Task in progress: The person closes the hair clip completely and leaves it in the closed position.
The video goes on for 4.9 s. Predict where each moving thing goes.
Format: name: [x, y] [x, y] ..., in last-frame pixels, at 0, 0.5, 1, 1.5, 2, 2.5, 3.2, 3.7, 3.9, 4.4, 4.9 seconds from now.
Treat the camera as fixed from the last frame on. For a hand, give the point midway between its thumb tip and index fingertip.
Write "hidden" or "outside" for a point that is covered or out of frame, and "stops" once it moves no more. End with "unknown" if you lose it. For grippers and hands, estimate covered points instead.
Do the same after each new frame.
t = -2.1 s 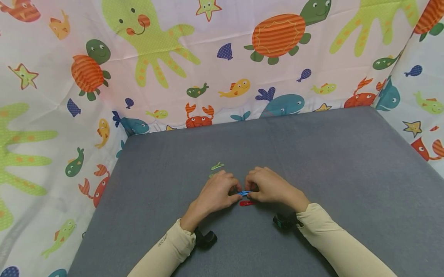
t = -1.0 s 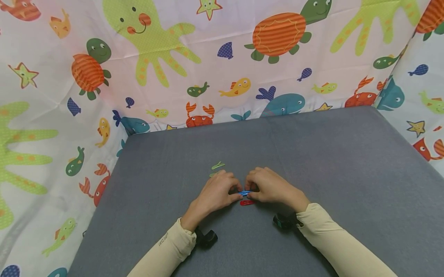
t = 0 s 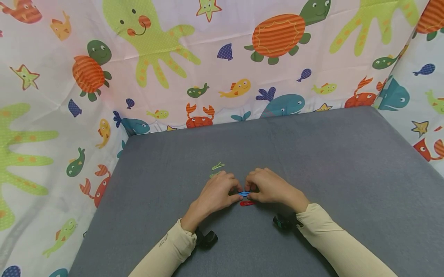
left hand: [244, 195] [244, 194] [244, 192] [230, 182] [223, 184] [221, 187] [219, 191] stops
right hand: [250, 194] [250, 194] [250, 194] [249, 194] [244, 187] [236, 188] [233, 189] [230, 191] stops

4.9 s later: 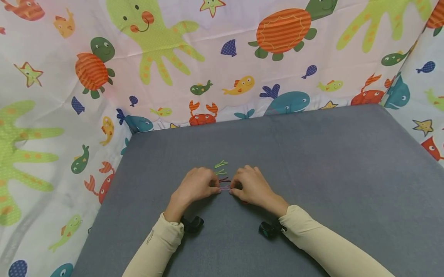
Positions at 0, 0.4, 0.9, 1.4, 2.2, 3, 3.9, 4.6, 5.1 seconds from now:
pink snap hair clip: [225, 189] [225, 189] [228, 187] [235, 180] [239, 171] [240, 169] [242, 170] stops
left hand: [221, 191] [223, 190] [227, 189] [232, 183] [237, 172] [239, 172] [241, 173] stops
right hand: [231, 190] [231, 190] [235, 189] [242, 183] [245, 173] stops

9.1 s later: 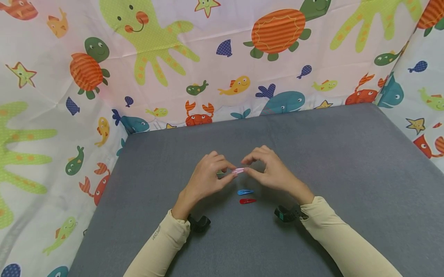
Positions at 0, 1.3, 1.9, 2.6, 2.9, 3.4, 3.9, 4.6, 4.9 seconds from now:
pink snap hair clip: [239, 171] [240, 174] [241, 177] [242, 182] stops
left hand: [238, 172] [237, 175] [238, 178] [240, 183] stops
right hand: [245, 168] [245, 175] [246, 177] [246, 183] stops

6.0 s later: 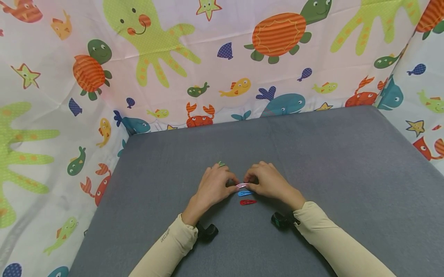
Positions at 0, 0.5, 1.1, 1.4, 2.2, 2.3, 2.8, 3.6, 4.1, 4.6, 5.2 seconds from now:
dark red snap hair clip: hidden hidden [221, 181] [221, 181] [221, 181] [221, 181] [220, 181] [220, 179] [226, 176] [231, 174] [232, 175]
left hand: [240, 186] [238, 183] [228, 181] [224, 182] [217, 184] [217, 184] [217, 185] [217, 183] [224, 178] [229, 178] [231, 177]
right hand: [247, 184] [247, 184] [246, 184] [245, 184] [237, 181] [235, 181] [228, 183] [228, 181] [234, 178] [239, 174] [237, 175]

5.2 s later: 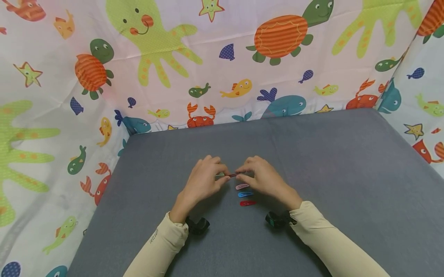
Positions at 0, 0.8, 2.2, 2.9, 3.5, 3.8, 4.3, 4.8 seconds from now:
right hand: [237, 175] [239, 175] [240, 179] [243, 173] [243, 169] [244, 170] [243, 172] [243, 176]

